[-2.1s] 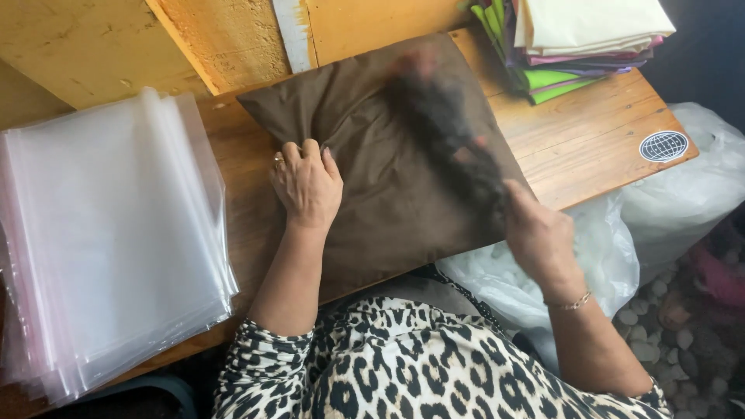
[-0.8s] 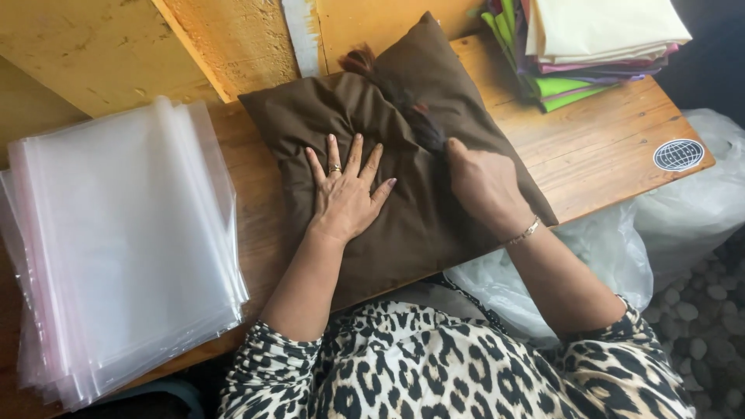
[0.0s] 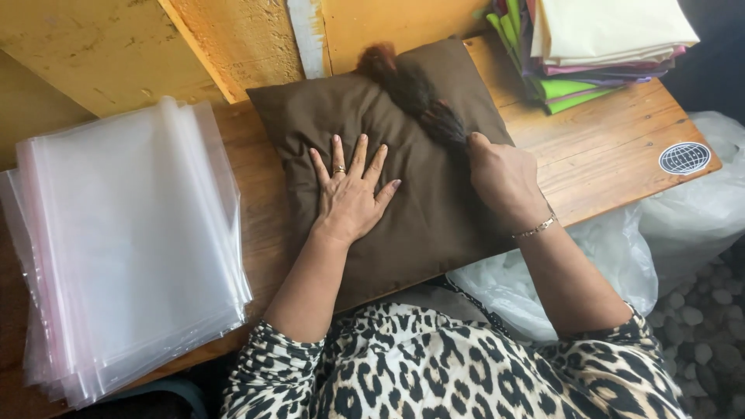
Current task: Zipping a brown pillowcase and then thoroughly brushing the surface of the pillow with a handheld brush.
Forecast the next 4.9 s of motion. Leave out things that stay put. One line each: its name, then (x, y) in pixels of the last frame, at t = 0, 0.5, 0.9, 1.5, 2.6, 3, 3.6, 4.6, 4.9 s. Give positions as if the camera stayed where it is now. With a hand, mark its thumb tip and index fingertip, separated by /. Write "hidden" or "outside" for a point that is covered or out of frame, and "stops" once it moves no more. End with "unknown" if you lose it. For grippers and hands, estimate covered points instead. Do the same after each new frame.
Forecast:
brown pillow: (390, 172) (399, 170) (390, 176) (387, 169) (387, 169) (387, 169) (387, 169) (386, 163) (426, 172)
dark feather brush: (421, 99) (391, 126) (456, 93) (416, 79) (376, 96) (357, 215) (376, 213) (448, 176) (500, 131)
left hand: (398, 184)/(384, 149) (398, 183)/(381, 151) (398, 180)/(376, 138) (422, 204)/(397, 163) (446, 236)/(427, 184) (448, 231)/(416, 182) (413, 205)/(376, 173) (368, 157)/(322, 133) (402, 155)/(377, 163)
right hand: (477, 154)/(474, 148) (452, 180)/(446, 169) (498, 150)/(496, 149) (474, 127)/(467, 112) (454, 112)/(450, 101) (444, 205)/(449, 203) (472, 239)/(486, 242) (528, 235)/(541, 233) (561, 223)/(571, 220)

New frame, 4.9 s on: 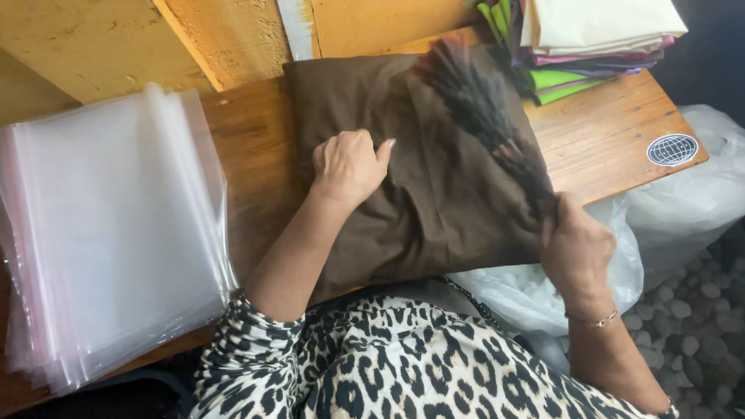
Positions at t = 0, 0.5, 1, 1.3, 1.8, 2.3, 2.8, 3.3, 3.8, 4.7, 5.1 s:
brown pillow: (413, 163) (432, 160) (432, 160) (414, 161) (371, 162) (395, 176) (369, 177) (377, 179) (404, 186) (396, 188) (396, 188)
dark feather brush: (489, 122) (490, 105) (500, 71) (409, 127) (402, 158) (372, 182) (390, 161) (397, 145) (431, 86) (347, 138) (389, 104)
left hand: (390, 145)/(365, 154) (413, 187)/(393, 144) (412, 188)/(392, 145) (365, 175)/(366, 171) (424, 193)/(384, 159) (442, 243)/(432, 199) (393, 191)/(368, 170) (409, 249)/(401, 184) (417, 256)/(401, 174) (423, 245)/(404, 179) (378, 167)/(344, 125)
right hand: (548, 216)/(557, 212) (534, 171)/(546, 177) (546, 131)/(557, 134) (498, 184)/(504, 183) (489, 201)/(496, 202) (471, 194)/(477, 194) (475, 200)/(479, 194) (487, 183)/(487, 175) (501, 135)/(507, 130) (424, 146)/(436, 143) (462, 147)/(473, 155)

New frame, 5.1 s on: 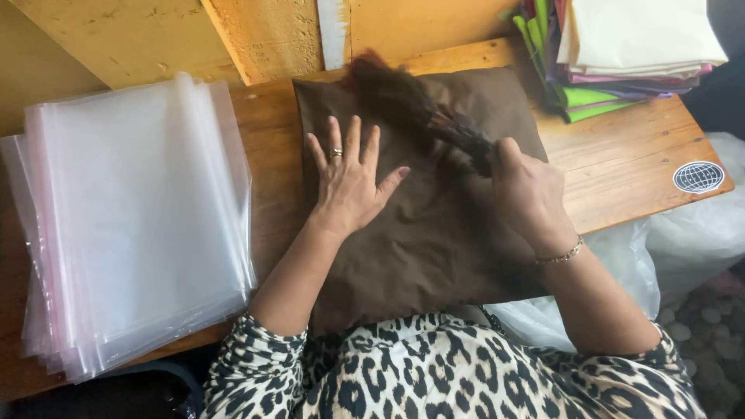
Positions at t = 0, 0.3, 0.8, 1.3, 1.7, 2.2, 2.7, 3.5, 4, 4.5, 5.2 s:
brown pillow: (425, 196) (425, 196) (425, 196) (425, 196) (425, 196) (425, 196) (425, 196) (416, 149) (406, 145) stops
dark feather brush: (421, 111) (415, 154) (489, 105) (437, 142) (457, 130) (524, 120) (537, 127) (434, 80) (546, 121) (501, 118) (544, 110)
left hand: (408, 174)/(375, 129) (425, 189)/(392, 124) (415, 185)/(381, 136) (415, 189)/(377, 129) (416, 191)/(381, 131) (418, 193)/(385, 145) (405, 197)/(374, 148) (379, 146)/(349, 106) (406, 178)/(369, 137) (402, 179)/(367, 140) (413, 191)/(381, 147)
right hand: (493, 159)/(503, 167) (474, 220)/(471, 204) (526, 175)/(536, 177) (496, 213)/(497, 209) (509, 195)/(518, 199) (565, 191)/(573, 196) (574, 195)/(574, 202) (495, 170)/(504, 176) (581, 194)/(588, 203) (554, 193)/(559, 193) (464, 193)/(488, 141)

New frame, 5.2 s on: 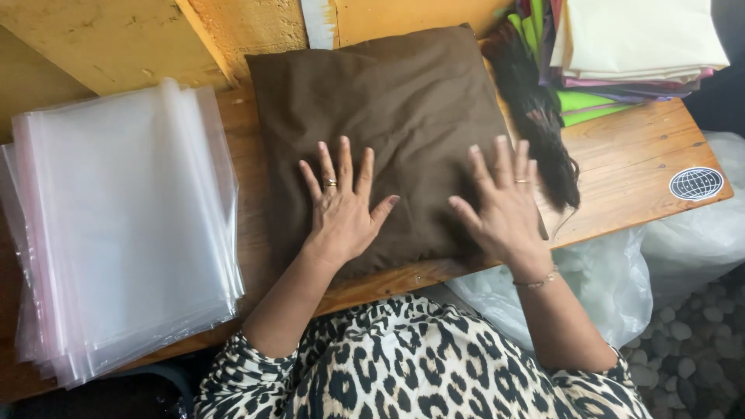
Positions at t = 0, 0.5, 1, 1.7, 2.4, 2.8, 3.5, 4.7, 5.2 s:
brown pillow: (387, 154) (385, 192) (387, 191) (385, 175) (385, 175) (385, 175) (395, 171) (439, 71) (446, 190)
left hand: (398, 198)/(367, 153) (385, 178)/(368, 142) (381, 158)/(359, 123) (353, 151)/(315, 116) (421, 224)/(398, 178) (339, 210)/(311, 177) (315, 123)/(286, 100) unknown
right hand: (450, 201)/(475, 148) (442, 181)/(453, 139) (399, 164)/(409, 124) (405, 161)/(424, 119) (400, 247)/(409, 188) (458, 195)/(475, 157) (431, 114)/(450, 83) (555, 45)/(595, 9) (551, 170)/(559, 144)

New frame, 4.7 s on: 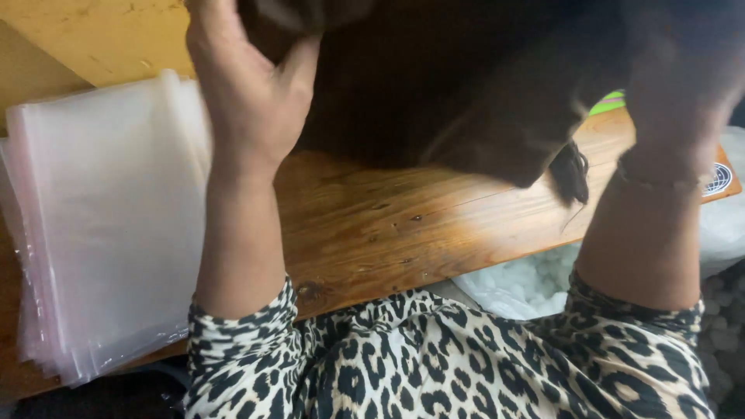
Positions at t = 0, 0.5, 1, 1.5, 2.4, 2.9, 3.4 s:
brown pillow: (454, 70) (461, 192) (511, 100) (407, 186) (406, 156) (414, 175) (419, 163)
dark feather brush: (568, 169) (568, 169) (568, 169) (568, 169) (568, 169) (542, 45) (487, 69)
right hand: (575, 44)/(617, 8) (568, 173)/(577, 146) (671, 81)/(706, 72) (550, 203)/(565, 220) (515, 138)/(524, 124) (548, 121)/(561, 84) (528, 129)/(512, 110)

